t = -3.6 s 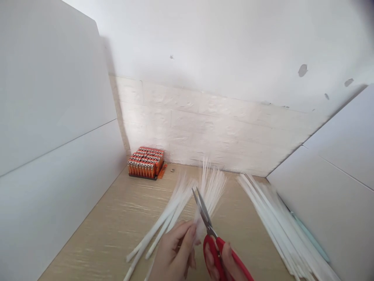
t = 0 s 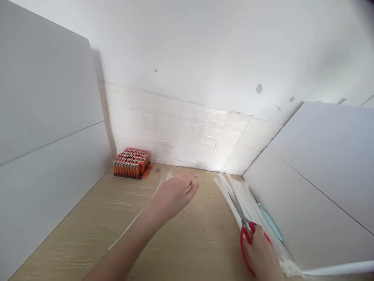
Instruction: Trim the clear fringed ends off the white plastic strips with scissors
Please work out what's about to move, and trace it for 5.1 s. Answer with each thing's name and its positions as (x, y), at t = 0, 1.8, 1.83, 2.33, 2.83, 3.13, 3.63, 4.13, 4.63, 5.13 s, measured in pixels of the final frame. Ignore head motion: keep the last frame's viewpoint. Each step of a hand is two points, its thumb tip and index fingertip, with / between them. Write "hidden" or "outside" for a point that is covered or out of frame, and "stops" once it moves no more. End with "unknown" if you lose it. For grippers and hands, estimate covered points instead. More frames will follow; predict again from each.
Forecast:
red-handled scissors: (246, 223) (213, 219) (211, 216) (197, 202) (193, 207) (190, 209) stops
white fringed plastic strip: hidden (179, 201) (176, 200) (166, 193) (175, 204) (171, 199) (174, 204) stops
left hand: (197, 184)/(200, 180) (183, 192)/(186, 198) (182, 192)/(185, 198) (171, 188)/(176, 196) (179, 204)/(184, 212) (177, 199)/(181, 205) (182, 203)/(182, 213) (183, 204)/(182, 215) (182, 204)/(184, 213) (183, 205)/(182, 218)
right hand: (246, 231)/(248, 234) (191, 230)/(187, 232) (193, 229)/(189, 229) (198, 205)/(195, 208) unknown

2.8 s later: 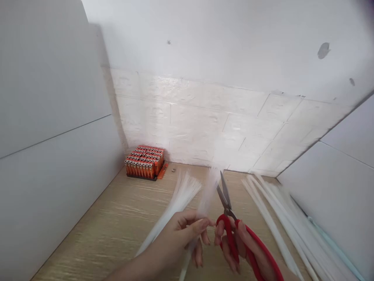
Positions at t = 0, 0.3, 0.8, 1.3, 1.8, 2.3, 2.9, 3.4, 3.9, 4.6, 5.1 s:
red-handled scissors: (223, 219) (219, 223) (217, 221) (218, 220) (219, 219) (217, 220) (217, 222) (229, 213) (277, 199) (224, 220) (224, 218)
white fringed plastic strip: (200, 217) (194, 210) (199, 215) (200, 218) (200, 217) (200, 219) (199, 219) (190, 210) (183, 203) (198, 216) (203, 221)
left hand: (208, 219)/(213, 228) (205, 212)/(207, 217) (211, 217)/(209, 228) (212, 218)/(211, 231) (212, 219)/(212, 228) (212, 220)/(211, 236) (212, 221)/(211, 233) (197, 204)/(201, 215) (190, 200)/(193, 200) (203, 213)/(205, 218) (206, 219)/(208, 223)

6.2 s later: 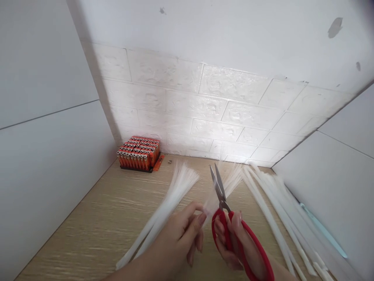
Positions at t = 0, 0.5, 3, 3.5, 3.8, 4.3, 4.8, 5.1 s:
red-handled scissors: (223, 205) (222, 207) (286, 187) (281, 228) (282, 225) (354, 219) (305, 204) (237, 210)
white fringed plastic strip: (203, 214) (201, 212) (152, 206) hidden hidden hidden hidden hidden
white fringed plastic strip: hidden hidden hidden hidden hidden (306, 213) (256, 198) (205, 200)
left hand: (206, 214)/(208, 221) (204, 209)/(207, 217) (165, 190)/(160, 194) (180, 194)/(177, 202) unknown
right hand: (214, 221)/(207, 225) (214, 223)/(205, 225) (277, 193)/(287, 204) (281, 237)/(288, 244) (288, 236)/(293, 243) (317, 223)/(332, 232) (263, 207)/(267, 216) (210, 225)/(216, 226)

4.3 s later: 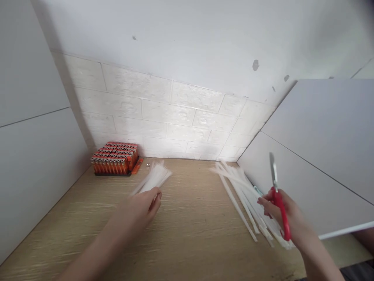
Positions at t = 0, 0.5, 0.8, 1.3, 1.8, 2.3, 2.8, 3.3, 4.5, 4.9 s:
red-handled scissors: (276, 190) (242, 182) (201, 196) (201, 169) (204, 168) (205, 168) (199, 179) (187, 196) (188, 195) (189, 195)
white fringed plastic strip: (252, 192) (214, 184) (177, 192) (178, 199) (178, 202) (173, 198) (162, 190) (167, 194) (171, 196) (172, 200)
left hand: (159, 196)/(157, 205) (186, 199)/(190, 207) (180, 187)/(184, 197) (183, 199)/(177, 208) (185, 204)/(185, 196) (181, 198)/(184, 193) (168, 181)/(172, 187) (174, 188)/(176, 194) (181, 194)/(182, 203) (182, 197)/(185, 206)
right hand: (257, 197)/(267, 202) (218, 190)/(223, 196) (179, 209)/(186, 212) (188, 181)/(189, 184) (188, 183)/(189, 182) (192, 178)/(190, 182) (195, 186)/(191, 198) (183, 209)/(180, 214) stops

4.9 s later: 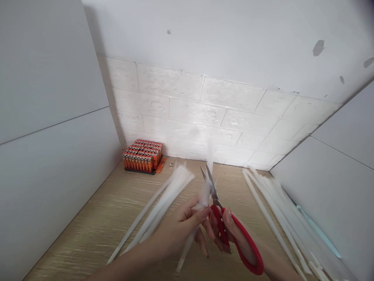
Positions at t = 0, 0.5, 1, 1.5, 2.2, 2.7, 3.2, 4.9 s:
red-handled scissors: (216, 202) (237, 189) (223, 204) (220, 202) (220, 203) (220, 203) (223, 200) (281, 181)
white fringed plastic strip: (200, 208) (185, 189) (194, 199) (201, 206) (203, 207) (202, 208) (205, 210) (157, 205)
left hand: (214, 208)/(215, 217) (193, 187)/(195, 183) (203, 198)/(208, 200) (210, 208)/(215, 212) (211, 210)/(213, 221) (210, 210)/(214, 219) (212, 214)/(219, 211) (161, 204)/(168, 183)
right hand: (211, 219)/(206, 220) (231, 206)/(221, 215) (221, 219)/(216, 222) (213, 215)/(208, 219) (213, 218)/(205, 219) (213, 217)/(205, 219) (215, 214)/(208, 216) (272, 186)/(270, 195)

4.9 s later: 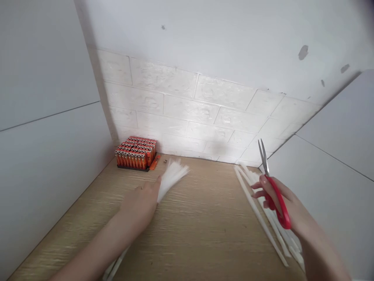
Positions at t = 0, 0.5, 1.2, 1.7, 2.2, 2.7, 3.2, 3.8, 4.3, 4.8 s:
red-handled scissors: (268, 176) (265, 210) (299, 203) (342, 212) (253, 220) (238, 183) (221, 189) (216, 200) (212, 206) (207, 211)
white fringed plastic strip: hidden hidden (276, 210) (291, 225) (213, 207) (194, 197) (187, 187) (184, 191) (184, 188) (189, 191)
left hand: (155, 200)/(162, 180) (162, 188)/(163, 173) (183, 196)/(186, 195) (253, 226)/(256, 242) (221, 196)/(221, 204) (198, 183)/(207, 199) (195, 186)/(195, 193) (196, 189)/(193, 198) (187, 182)/(194, 193) (198, 190)/(197, 204)
right hand: (259, 180)/(258, 190) (265, 218)/(272, 224) (279, 214)/(284, 216) (293, 218)/(304, 221) (226, 234)/(231, 233) (232, 187)/(222, 201) (215, 199)/(207, 201) (209, 215)/(201, 216) (211, 218)/(203, 221) (205, 231)/(198, 229)

